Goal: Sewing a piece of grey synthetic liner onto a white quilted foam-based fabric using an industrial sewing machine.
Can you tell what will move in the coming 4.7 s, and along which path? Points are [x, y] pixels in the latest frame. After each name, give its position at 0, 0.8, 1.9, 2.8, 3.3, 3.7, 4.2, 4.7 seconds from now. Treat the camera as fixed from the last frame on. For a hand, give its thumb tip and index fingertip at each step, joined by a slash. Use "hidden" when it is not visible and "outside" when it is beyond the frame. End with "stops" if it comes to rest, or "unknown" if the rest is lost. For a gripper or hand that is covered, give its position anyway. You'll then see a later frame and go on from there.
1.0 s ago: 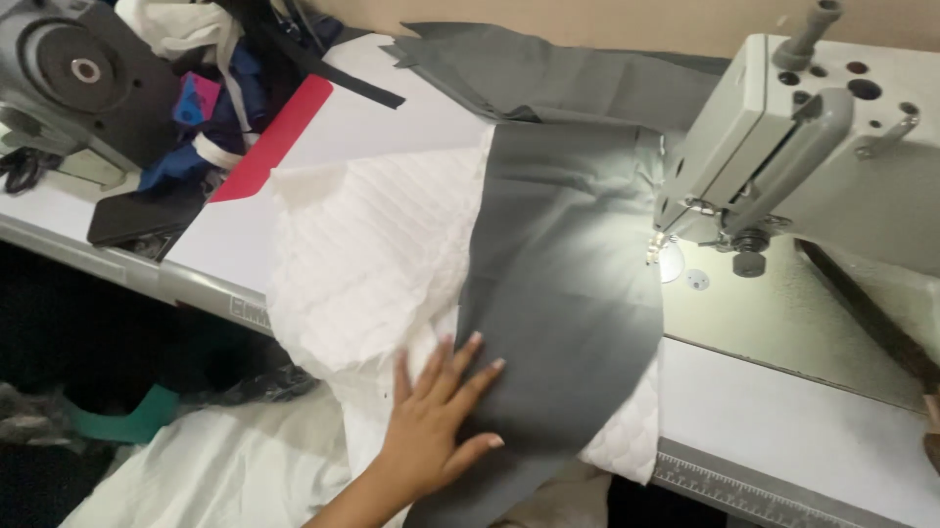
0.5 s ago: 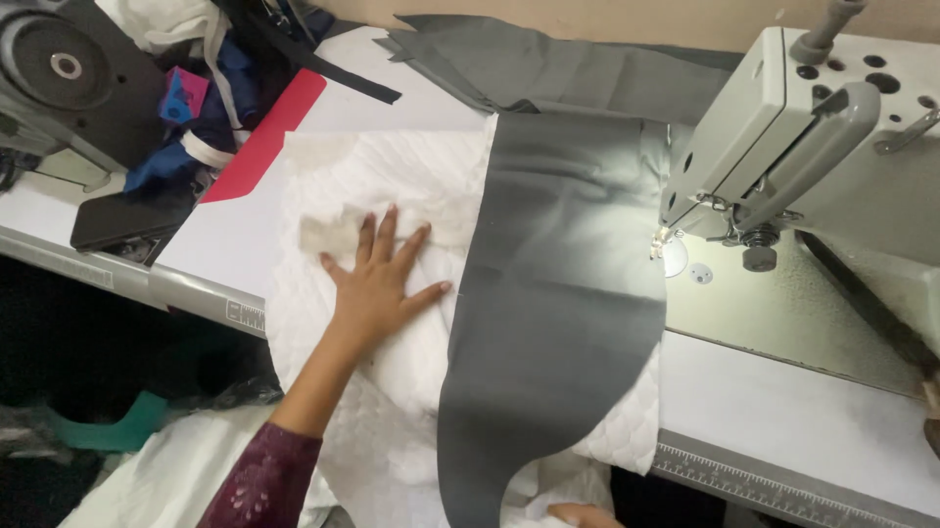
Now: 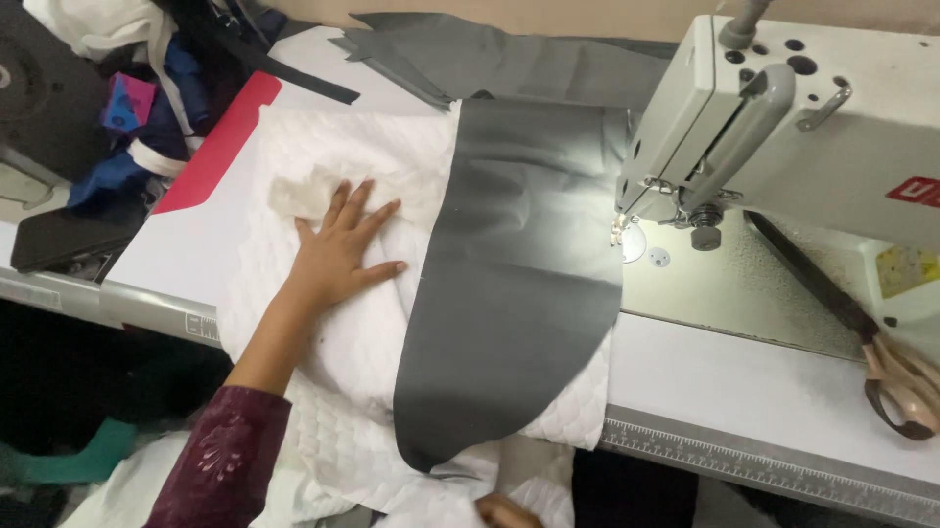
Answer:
white quilted fabric with grey liner: [444, 276] [438, 282] [447, 286] [446, 281] [441, 277] [451, 269] [458, 255] [458, 256]
left hand: [404, 270]/[396, 206] [428, 288]/[413, 289] [428, 287]/[412, 292] [603, 332]/[584, 250] [600, 332]/[579, 249] [608, 299]/[586, 222] [610, 282]/[592, 205] [611, 279]/[591, 203]
right hand: [510, 527]/[511, 511] [555, 507]/[545, 484] [559, 450]/[543, 407] [559, 463]/[541, 423] [682, 393]/[682, 362] [678, 406]/[679, 375] [677, 426]/[680, 395] [673, 425]/[683, 400]

